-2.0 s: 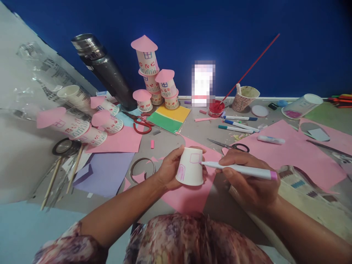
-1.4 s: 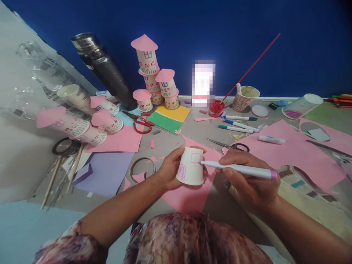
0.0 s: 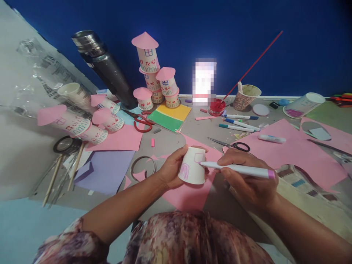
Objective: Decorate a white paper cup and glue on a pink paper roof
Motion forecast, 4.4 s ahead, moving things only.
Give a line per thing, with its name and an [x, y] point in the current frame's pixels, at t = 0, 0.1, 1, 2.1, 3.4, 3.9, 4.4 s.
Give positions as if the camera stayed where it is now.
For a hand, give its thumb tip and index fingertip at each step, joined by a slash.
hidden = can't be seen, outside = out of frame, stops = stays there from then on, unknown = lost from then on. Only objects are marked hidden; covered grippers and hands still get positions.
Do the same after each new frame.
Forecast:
white paper cup with pink drawings: [193, 166] [193, 166] [193, 167] [193, 167] [195, 166] [196, 149] [211, 157]
white marker with pink end: [238, 169] [238, 169] [240, 166] [243, 166] [248, 163] [234, 151] [241, 149]
left hand: [189, 144]/[206, 151] [189, 144]/[206, 151] [189, 144]/[207, 153] [190, 145]/[209, 154] [190, 146]/[206, 152] [184, 142]/[188, 130] [208, 184]/[209, 143]
right hand: [220, 169]/[217, 168] [220, 169]/[217, 168] [222, 164]/[220, 162] [225, 163]/[222, 166] [228, 161]/[224, 160] [223, 149]/[220, 145] [227, 148]/[227, 143]

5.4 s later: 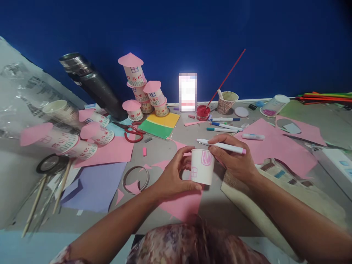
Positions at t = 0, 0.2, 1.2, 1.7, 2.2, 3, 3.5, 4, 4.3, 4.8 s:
white paper cup with pink drawings: [202, 166] [201, 169] [189, 156] [189, 156] [189, 155] [191, 157] [191, 156] [190, 156] stops
white marker with pink end: [222, 146] [218, 146] [221, 160] [222, 160] [222, 164] [224, 161] [228, 159] [230, 159] [230, 161] [229, 163]
left hand: [206, 192]/[195, 148] [201, 184]/[200, 151] [193, 170]/[183, 147] [194, 170]/[182, 147] [196, 170]/[182, 147] [195, 172]/[185, 149] [196, 173]/[183, 148] [195, 173]/[182, 147] stops
right hand: [209, 147]/[208, 144] [207, 147]/[205, 145] [207, 161]/[206, 160] [208, 162]/[206, 162] [208, 165]/[206, 166] [210, 163]/[208, 161] [213, 161]/[211, 161] [215, 160]/[214, 162] [215, 162]/[214, 164] [214, 164]/[212, 169]

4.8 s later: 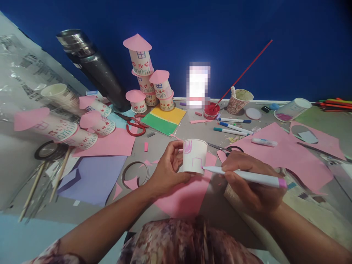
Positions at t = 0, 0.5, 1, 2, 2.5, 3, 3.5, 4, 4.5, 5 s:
right hand: [225, 173]/[223, 179] [220, 177]/[219, 178] [223, 172]/[222, 179] [217, 175]/[218, 177] [219, 172]/[219, 179] [224, 169]/[225, 176] [220, 173]/[220, 175] [223, 168]/[223, 177] stops

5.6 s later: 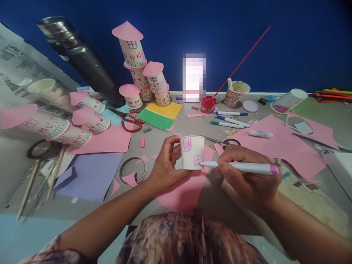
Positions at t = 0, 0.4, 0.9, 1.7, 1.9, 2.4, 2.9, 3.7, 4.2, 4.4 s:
white marker with pink end: [239, 167] [239, 167] [248, 157] [235, 168] [233, 168] [232, 169] [237, 166] stops
left hand: [196, 170]/[182, 142] [198, 170]/[183, 141] [197, 170]/[183, 141] [195, 164]/[180, 135] stops
right hand: [220, 163]/[220, 174] [220, 163]/[220, 173] [225, 152]/[224, 151] [214, 169]/[213, 164] [213, 169]/[212, 167] [212, 170]/[210, 166] [215, 164]/[214, 168] stops

